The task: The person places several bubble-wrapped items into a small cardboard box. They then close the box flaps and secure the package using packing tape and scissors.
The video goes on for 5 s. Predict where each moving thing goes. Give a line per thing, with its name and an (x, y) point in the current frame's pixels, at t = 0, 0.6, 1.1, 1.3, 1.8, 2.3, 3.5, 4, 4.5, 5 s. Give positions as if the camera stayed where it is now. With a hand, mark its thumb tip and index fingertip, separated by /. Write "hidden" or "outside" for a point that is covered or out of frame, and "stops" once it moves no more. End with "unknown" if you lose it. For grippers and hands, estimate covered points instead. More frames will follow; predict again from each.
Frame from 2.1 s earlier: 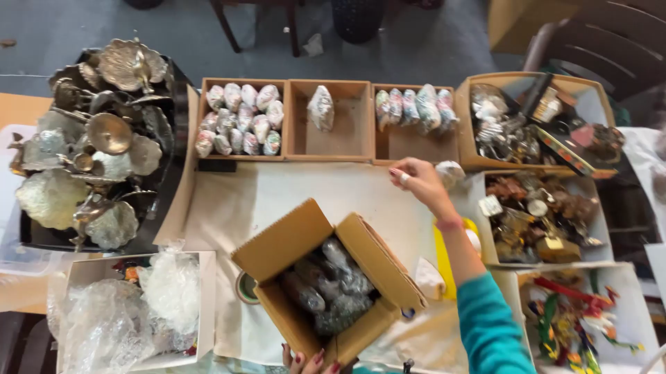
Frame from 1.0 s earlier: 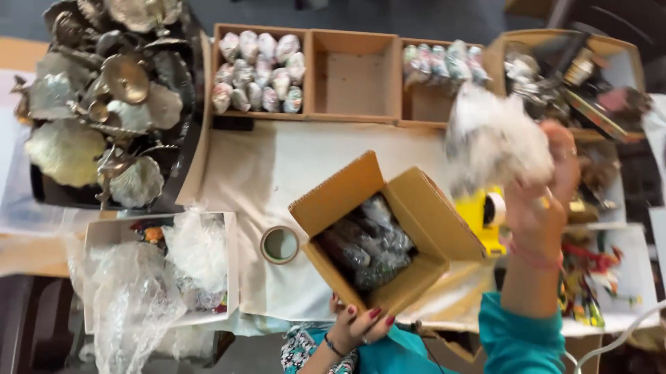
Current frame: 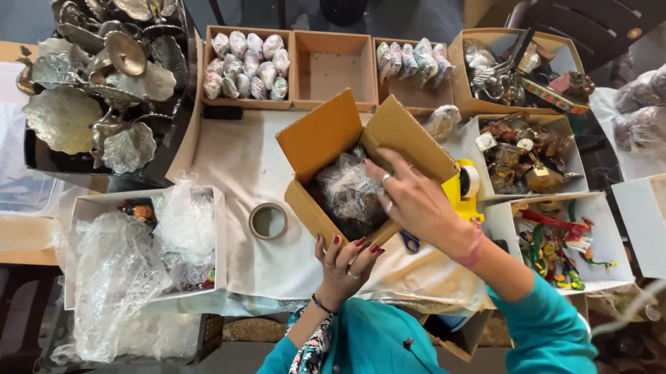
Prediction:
large clear bubble-wrapped bundle: (351, 187) (351, 181) (348, 181) (361, 180) (375, 170) (361, 160) (359, 163) (374, 153) (375, 162) (368, 166)
wrapped green-patterned ornament: (383, 59) (383, 59) (383, 59) (383, 59) (383, 59) (383, 59) (383, 67) (429, 32) (399, 75) (392, 73)
left hand: (379, 250)/(372, 251) (380, 254)/(372, 254) (369, 252)/(360, 226) (344, 208)/(349, 177) (342, 198)/(350, 180) (344, 207)/(357, 175) (356, 204)/(358, 184) (362, 192)/(359, 174) (353, 198)/(358, 178) (348, 206)/(354, 187)
right hand: (385, 195)/(367, 164) (361, 222)/(349, 190) (354, 215)/(355, 190) (359, 211)/(357, 192) (358, 218)/(365, 202) (393, 209)/(394, 194) (388, 74)/(392, 71) (444, 56)/(450, 48) (406, 78)/(411, 76) (384, 57)/(387, 54)

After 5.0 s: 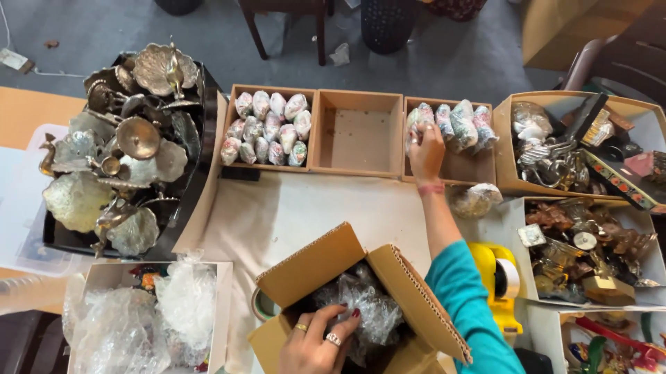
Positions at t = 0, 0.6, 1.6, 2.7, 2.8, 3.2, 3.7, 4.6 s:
small open cardboard box: (356, 317) (356, 317) (340, 313) (361, 315) (358, 313) (351, 312) (355, 303) (355, 304)
large clear bubble-wrapped bundle: (369, 309) (366, 306) (337, 295) (358, 306) stops
small wrapped painted figurine: (247, 153) (247, 153) (247, 153) (243, 136) (246, 132) (332, 286) (397, 327) (402, 327)
left hand: (347, 337)/(354, 319) (348, 333)/(353, 318) (344, 339)/(344, 318) (246, 139)/(236, 131) (244, 138)/(234, 128) (306, 297)/(309, 264) (391, 340)/(374, 320) (383, 342)/(405, 322)
right hand: (414, 131)/(417, 129) (444, 119)/(449, 113) (364, 373)/(339, 347) (422, 315)/(442, 277) (424, 313)/(441, 277) (424, 309)/(436, 276) (433, 306)/(434, 277) (433, 307)/(432, 277)

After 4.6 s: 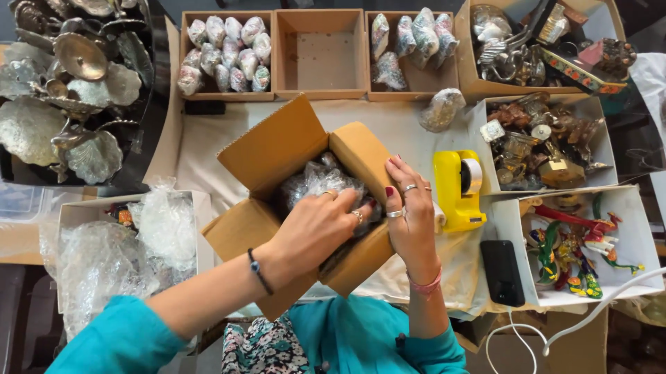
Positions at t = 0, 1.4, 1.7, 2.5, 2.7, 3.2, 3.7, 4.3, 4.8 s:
small wrapped red-patterned figurine: (189, 80) (199, 71) (181, 111) (335, 238) stops
small wrapped white patterned figurine: (223, 77) (223, 77) (223, 77) (223, 77) (223, 77) (223, 77) (223, 77) (224, 81) (195, 59)
left hand: (348, 227)/(367, 207) (190, 74)/(187, 62) (178, 127)/(132, 74) (325, 253)/(340, 236) (318, 253)/(336, 231) (324, 243)/(344, 217) (285, 220)/(307, 195) (231, 80)/(214, 85) (199, 67)/(189, 64)

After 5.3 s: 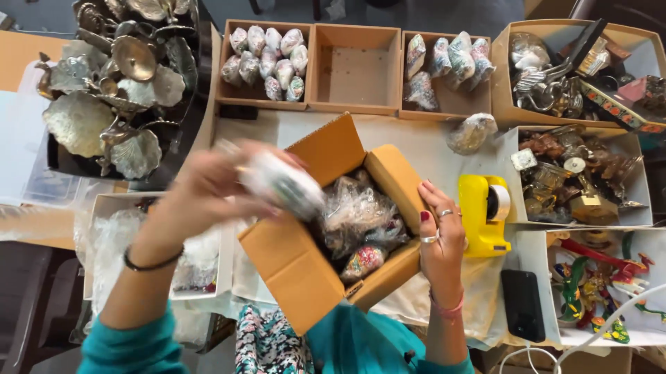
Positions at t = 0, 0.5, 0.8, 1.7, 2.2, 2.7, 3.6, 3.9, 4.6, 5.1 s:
small open cardboard box: (352, 226) (351, 222) (354, 223) (357, 224) (356, 220) (354, 228) (358, 213) (353, 221) stops
small wrapped white patterned figurine: (283, 184) (346, 260) (341, 250) (340, 248) (342, 250) (336, 247) stops
small wrapped painted figurine: (274, 88) (274, 88) (274, 88) (274, 88) (274, 88) (274, 88) (236, 84) (309, 203) (326, 214) (322, 217)
left hand: (274, 208)/(291, 168) (328, 267)/(346, 257) (322, 252)/(341, 249) (324, 250)/(351, 235) (331, 259)/(336, 252) (217, 125)/(227, 109) (240, 102)/(210, 72) (299, 225)/(314, 177) (321, 223)/(322, 215) (304, 226)/(328, 218)
right hand: (426, 213)/(422, 189) (426, 215)/(423, 190) (427, 215)/(425, 190) (427, 212)/(423, 189) (429, 211)/(423, 187) (427, 213)/(422, 191) (434, 200)/(429, 179) (425, 206)/(420, 185) (424, 217)/(420, 193) (424, 219)/(420, 194)

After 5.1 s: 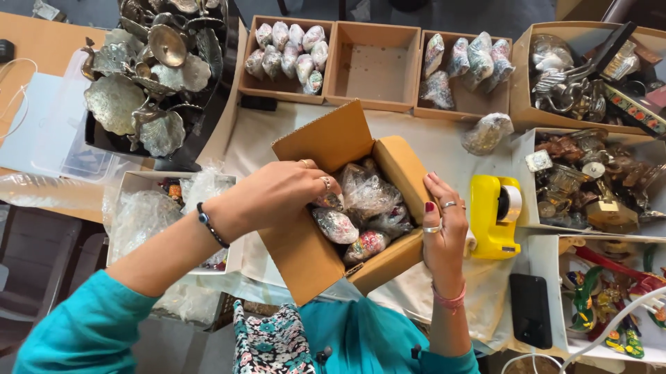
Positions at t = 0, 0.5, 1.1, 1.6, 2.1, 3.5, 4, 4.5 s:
small wrapped white patterned figurine: (335, 225) (335, 225) (335, 225) (335, 225) (335, 225) (335, 225) (354, 220) (360, 220)
small wrapped painted figurine: (329, 195) (328, 183) (333, 179) (334, 186) (331, 194) (335, 191) (345, 184) (336, 190)
left hand: (311, 202)/(334, 197) (321, 196)/(312, 187) (319, 195)/(336, 168) (308, 188)/(329, 177) (311, 200)/(326, 199) (326, 200)/(333, 190) (331, 190)/(337, 185) (323, 204)/(348, 184)
right hand: (429, 204)/(427, 180) (431, 203)/(428, 180) (434, 203)/(429, 180) (434, 203)/(429, 180) (434, 204)/(429, 180) (366, 232)/(373, 203) (372, 220)/(370, 202) (367, 241)/(367, 204)

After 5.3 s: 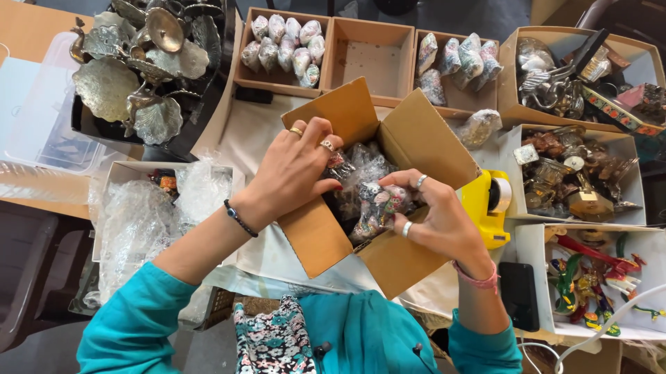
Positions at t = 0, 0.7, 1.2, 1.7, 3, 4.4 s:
small wrapped white patterned figurine: (383, 201) (354, 205) stops
small wrapped painted figurine: (336, 166) (338, 171) (340, 171) hidden (328, 189) hidden
small wrapped green-patterned figurine: (309, 76) (309, 76) (309, 76) (309, 76) (306, 71) (383, 166)
left hand: (337, 188)/(332, 151) (336, 186)/(339, 158) (335, 193)/(341, 158) (353, 209)/(346, 166) (315, 69)/(290, 67) (371, 183)/(381, 150)
right hand: (397, 218)/(386, 183) (376, 202)/(362, 181) (369, 216)/(362, 186) (399, 214)/(383, 192) (384, 234)/(385, 226) (385, 232)/(380, 219)

